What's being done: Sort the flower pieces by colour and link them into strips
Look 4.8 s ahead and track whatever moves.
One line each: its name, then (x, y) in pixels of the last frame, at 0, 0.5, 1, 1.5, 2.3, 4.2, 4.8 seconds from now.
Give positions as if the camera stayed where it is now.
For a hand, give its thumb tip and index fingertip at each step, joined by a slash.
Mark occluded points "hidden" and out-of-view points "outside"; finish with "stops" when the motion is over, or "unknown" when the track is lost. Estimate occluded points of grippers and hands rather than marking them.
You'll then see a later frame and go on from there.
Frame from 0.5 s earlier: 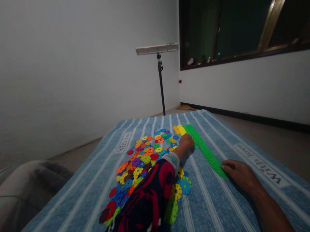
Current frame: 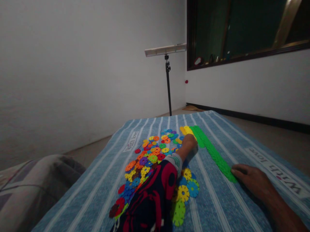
green flower piece: hidden hidden (174, 133) (226, 165) (233, 178) hidden hidden
left hand: (197, 141)/(193, 138) (174, 137)/(172, 134) (173, 133)/(174, 133) (220, 160)/(223, 161) unknown
right hand: (233, 170)/(230, 171) (233, 170)/(229, 171) (235, 166)/(231, 168) (228, 165)/(226, 161) (236, 174)/(233, 167) (231, 170)/(229, 169) (233, 170)/(233, 169)

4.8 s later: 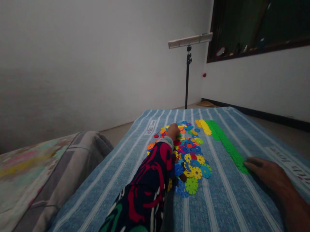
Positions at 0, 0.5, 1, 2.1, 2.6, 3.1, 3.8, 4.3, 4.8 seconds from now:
green flower piece: hidden (212, 153) (244, 165) hidden hidden hidden hidden hidden hidden
left hand: (181, 131)/(179, 128) (209, 150)/(209, 151) (239, 163)/(242, 166) unknown
right hand: (245, 162)/(245, 162) (248, 157)/(245, 159) (251, 155)/(247, 157) (248, 158)/(244, 161) stops

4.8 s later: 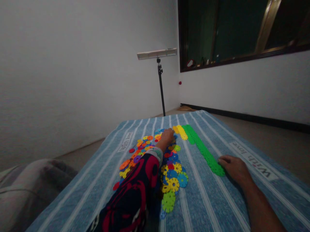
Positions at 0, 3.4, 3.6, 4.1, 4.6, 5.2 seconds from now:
left hand: (176, 137)/(174, 133) (165, 184)/(166, 176) (158, 178)/(160, 171) (141, 166)/(138, 171) (141, 172)/(143, 172) (116, 171)/(121, 171)
right hand: (219, 160)/(217, 163) (220, 162)/(221, 164) (220, 162)/(220, 164) (220, 162)/(220, 164) (222, 161)/(224, 163) (170, 193)/(167, 186)

